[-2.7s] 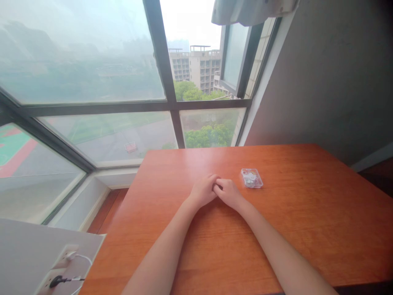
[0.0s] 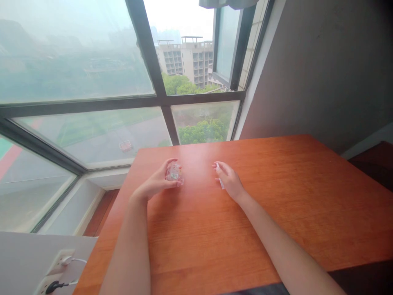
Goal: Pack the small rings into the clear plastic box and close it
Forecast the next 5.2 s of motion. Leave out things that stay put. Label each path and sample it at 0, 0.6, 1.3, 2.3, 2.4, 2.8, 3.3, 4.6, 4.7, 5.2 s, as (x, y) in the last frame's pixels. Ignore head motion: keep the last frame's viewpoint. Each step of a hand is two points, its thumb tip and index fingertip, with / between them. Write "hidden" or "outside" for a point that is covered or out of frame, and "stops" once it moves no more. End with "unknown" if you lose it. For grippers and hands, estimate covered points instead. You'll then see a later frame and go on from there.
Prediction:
clear plastic box base: (174, 173) (176, 177) (176, 170) (180, 167) (183, 167) (193, 171) (191, 166) stops
clear plastic box lid: (220, 175) (213, 174) (212, 174) (212, 176) (212, 176) (214, 176) (207, 178) (205, 179) stops
bunch of small colored rings: (174, 174) (181, 182) stops
left hand: (181, 183)/(178, 160) (176, 190)/(177, 168) (181, 171)/(181, 165) (186, 174)/(180, 156) (188, 170)/(180, 157) (195, 174)/(189, 157) (186, 172)/(182, 160) (171, 184)/(173, 176) (171, 187)/(171, 177) (182, 177)/(180, 172)
right hand: (216, 168)/(213, 165) (210, 175)/(208, 169) (209, 177)/(207, 170) (208, 179)/(206, 171) (207, 179)/(206, 171) (210, 176)/(207, 172) (206, 179)/(211, 177) (214, 178)/(208, 173) stops

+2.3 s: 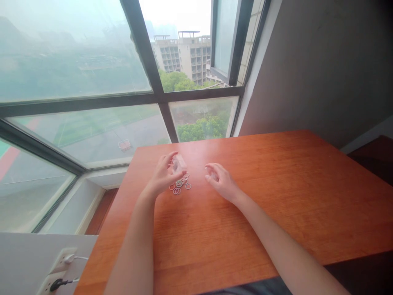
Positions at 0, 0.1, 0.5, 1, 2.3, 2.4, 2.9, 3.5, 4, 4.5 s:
clear plastic box base: (179, 165) (181, 165) (192, 168) (190, 164) stops
clear plastic box lid: (211, 173) (211, 173) (213, 173) (206, 175) (204, 176) (203, 176) (203, 176) (205, 176) (200, 178) (194, 175)
left hand: (185, 171)/(178, 154) (186, 168)/(178, 154) (195, 171)/(188, 155) (186, 169)/(181, 158) (170, 182)/(172, 174) (170, 184)/(171, 175) (181, 174)/(179, 170) (184, 182)/(183, 177) (184, 175)/(183, 172) (214, 182)/(212, 187)
right hand: (207, 176)/(205, 168) (206, 176)/(205, 168) (209, 173)/(207, 169) (205, 176)/(210, 174) (213, 175)/(207, 170) (212, 176)/(206, 171) (214, 174)/(208, 170) (216, 174)/(215, 168) (210, 178)/(206, 174) (217, 171)/(218, 176)

